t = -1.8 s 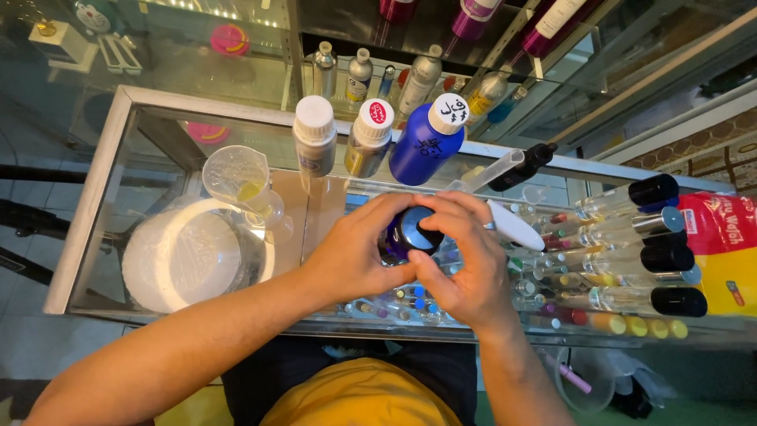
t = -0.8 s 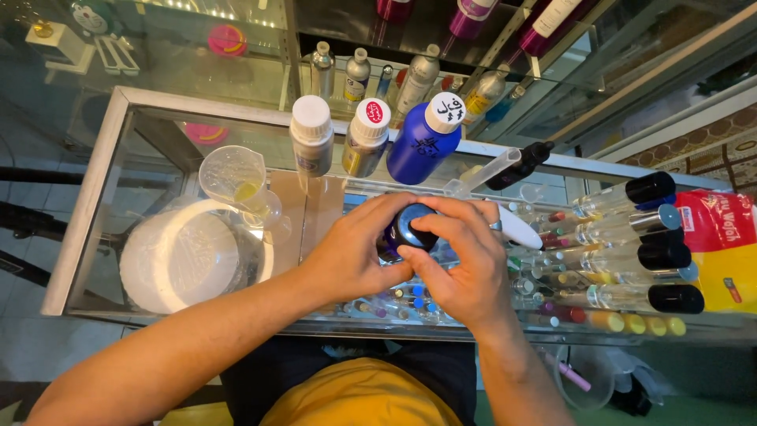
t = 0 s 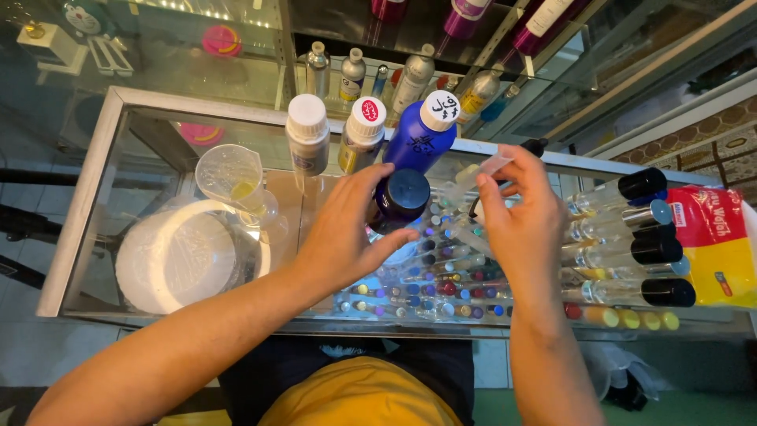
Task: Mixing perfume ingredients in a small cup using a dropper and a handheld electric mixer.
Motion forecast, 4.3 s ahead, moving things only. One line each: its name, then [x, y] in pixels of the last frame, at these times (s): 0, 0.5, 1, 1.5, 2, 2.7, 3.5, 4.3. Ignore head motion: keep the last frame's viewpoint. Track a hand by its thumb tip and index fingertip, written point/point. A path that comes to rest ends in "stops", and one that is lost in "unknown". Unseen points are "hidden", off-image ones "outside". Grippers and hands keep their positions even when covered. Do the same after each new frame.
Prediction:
dark blue jar with black lid: [400, 199] [399, 199] [399, 199] [401, 204] [486, 167] [467, 162] [473, 157] [473, 157]
clear plastic graduated cylinder: [479, 174] [418, 261] [406, 274] [407, 280] [408, 278] [409, 273] [409, 250] [393, 186]
left hand: [416, 231]/[391, 167] [425, 287]/[410, 256] [418, 279]/[407, 264] [415, 286]/[397, 272] [417, 284]/[399, 272] [417, 281]/[407, 265] [417, 262]/[409, 245] [397, 206]/[377, 181]
right hand: [483, 180]/[503, 153] [421, 262]/[432, 248] [420, 223]/[431, 192] [395, 215]/[416, 190] [482, 173]/[516, 149] [458, 183]/[489, 144] [552, 160]/[585, 121] [517, 167]/[541, 141]

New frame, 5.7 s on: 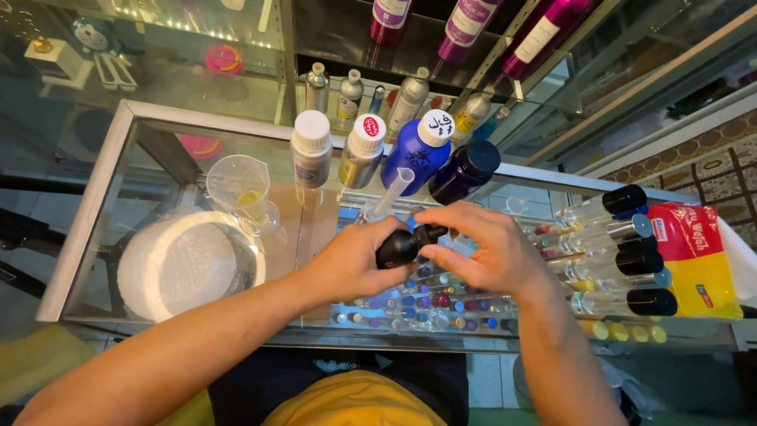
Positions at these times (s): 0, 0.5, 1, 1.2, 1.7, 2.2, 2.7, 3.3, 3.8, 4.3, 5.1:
glass dropper with black cap: [426, 235] [423, 251] [425, 244] [424, 245] [423, 248] [427, 242] [422, 245] [426, 244] [424, 252] [427, 241] [432, 238]
left hand: [408, 266]/[410, 238] [407, 276]/[407, 255] [408, 274]/[406, 255] [409, 273]/[408, 252] [410, 273]/[408, 253] [410, 273]/[408, 252] [409, 272]/[409, 250] [411, 274]/[409, 251] [402, 276]/[402, 261] [403, 273]/[404, 256] [408, 274]/[408, 251]
right hand: [425, 243]/[419, 218] [424, 261]/[414, 245] [437, 248]/[421, 257] [415, 280]/[409, 229] [419, 263]/[411, 247] [420, 255]/[415, 229] [422, 250]/[410, 239] [418, 264]/[415, 229] [424, 258]/[412, 240] [418, 268]/[419, 227] [423, 250]/[421, 215]

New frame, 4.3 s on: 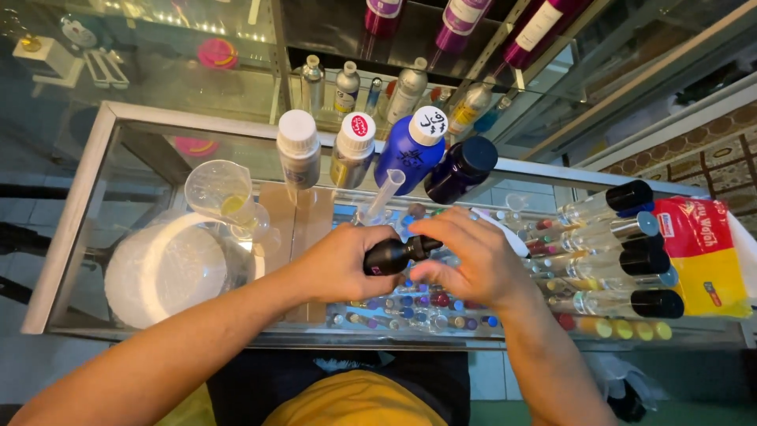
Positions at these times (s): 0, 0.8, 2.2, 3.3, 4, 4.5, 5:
small black bottle: [384, 258] [387, 259] [391, 253] [391, 253] [391, 249] stops
glass dropper with black cap: [420, 247] [425, 243] [434, 239] [431, 240] [427, 237] [425, 233] [446, 229]
left hand: [397, 278]/[398, 261] [402, 280]/[402, 256] [408, 273]/[412, 233] [412, 272]/[413, 231] [412, 269]/[412, 226] stops
right hand: [410, 275]/[412, 232] [416, 256]/[414, 219] [444, 236]/[442, 227] [439, 238]/[439, 230] [435, 234]/[433, 227] [432, 235]/[431, 216] [455, 230]/[456, 214]

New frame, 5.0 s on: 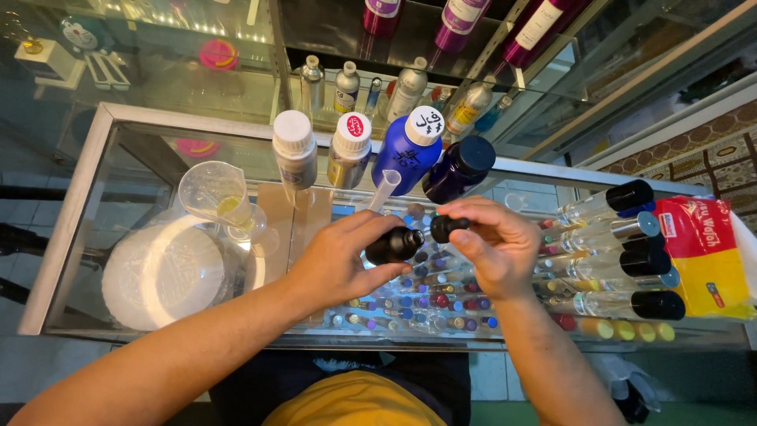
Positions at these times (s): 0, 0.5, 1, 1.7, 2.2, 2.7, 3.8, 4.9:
small black bottle: [390, 246] [390, 243] [391, 239] [398, 227] [400, 221] stops
glass dropper with black cap: [442, 228] [476, 220] [478, 216] [486, 210] [488, 204] [486, 200] [473, 182] [488, 185]
small clear measuring cup: [216, 195] [216, 195] [216, 195] [216, 195] [216, 195] [216, 195] [369, 244] [395, 251]
left hand: [405, 268]/[406, 225] [405, 265]/[402, 222] [402, 258]/[390, 218] [399, 247]/[395, 211] [399, 245]/[394, 218] [258, 240]/[142, 234] [368, 273]/[368, 217] [390, 281]/[404, 227]
right hand: [451, 230]/[453, 214] [495, 223]/[493, 205] [497, 217]/[495, 200] [502, 213]/[503, 194] [503, 209]/[507, 189] [502, 206]/[507, 186] [488, 179]/[489, 159] [507, 184]/[508, 168]

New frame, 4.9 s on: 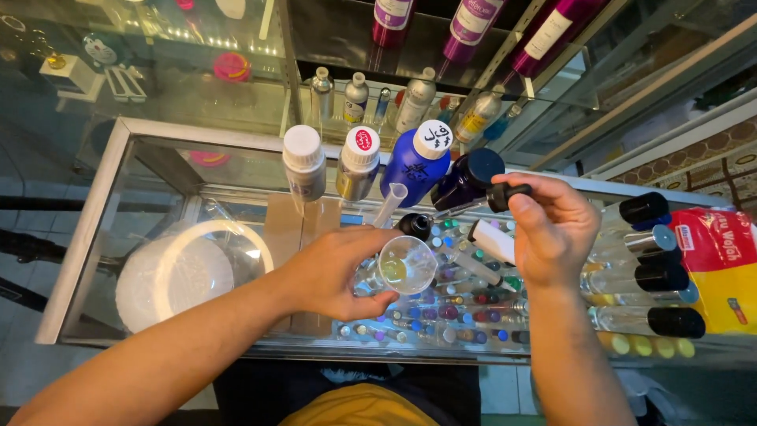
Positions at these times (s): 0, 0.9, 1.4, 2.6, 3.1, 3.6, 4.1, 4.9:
glass dropper with black cap: [498, 198] [522, 226] [518, 228] [521, 235] stops
small clear measuring cup: [403, 265] [412, 267] [413, 267] [417, 271] stops
left hand: [399, 295]/[413, 241] [392, 294]/[413, 245] [393, 291]/[412, 246] [400, 297]/[411, 251] stops
right hand: [517, 197]/[518, 181] [547, 226]/[543, 210] [543, 229]/[538, 213] [547, 233]/[541, 218] stops

